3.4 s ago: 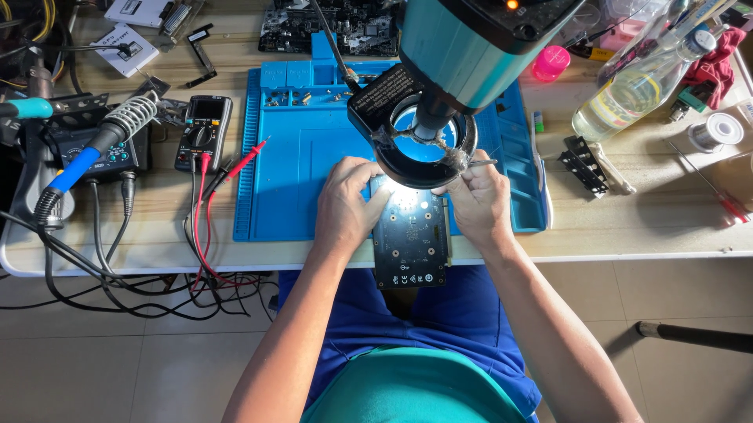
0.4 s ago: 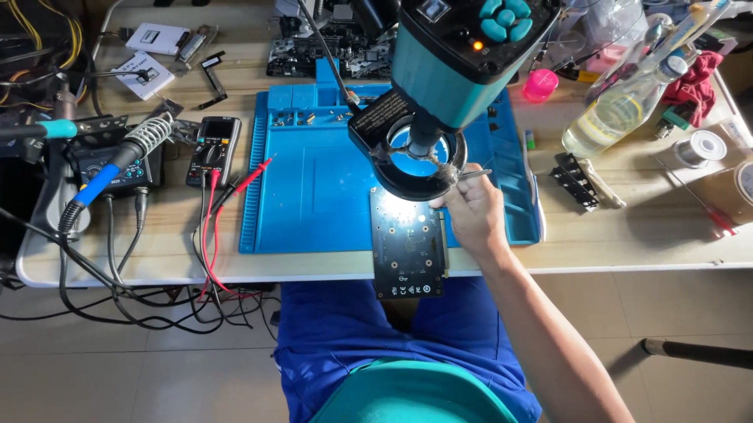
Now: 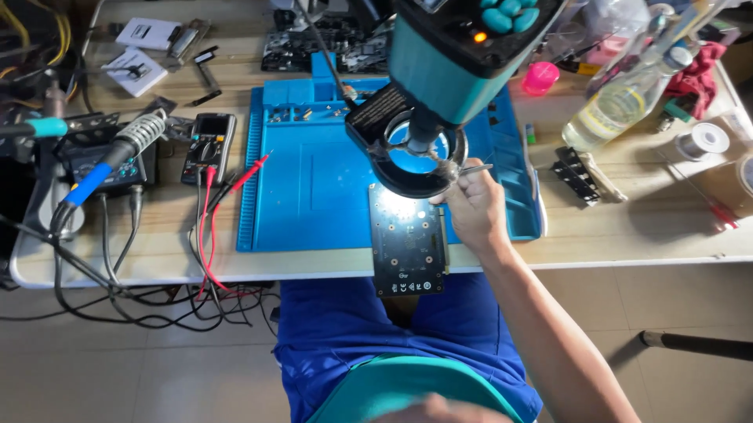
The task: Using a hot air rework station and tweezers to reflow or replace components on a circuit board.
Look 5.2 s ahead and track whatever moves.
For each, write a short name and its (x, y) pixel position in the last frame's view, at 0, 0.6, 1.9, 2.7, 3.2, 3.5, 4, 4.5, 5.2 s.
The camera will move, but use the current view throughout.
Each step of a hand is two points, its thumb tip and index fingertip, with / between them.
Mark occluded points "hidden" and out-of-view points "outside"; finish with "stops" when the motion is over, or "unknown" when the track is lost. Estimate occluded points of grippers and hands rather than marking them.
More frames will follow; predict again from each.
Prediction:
metal tweezers: (464, 172) (464, 172) (460, 174) (467, 173) (464, 172) (464, 173) (460, 173) (460, 173) (489, 176)
right hand: (449, 177)/(449, 174) (447, 188)/(435, 195) (452, 181)/(449, 179) (457, 175)/(455, 166) (454, 174)/(451, 167) (455, 174)/(453, 170) (453, 175)/(449, 173) (454, 178)/(450, 173) (475, 181)/(473, 175)

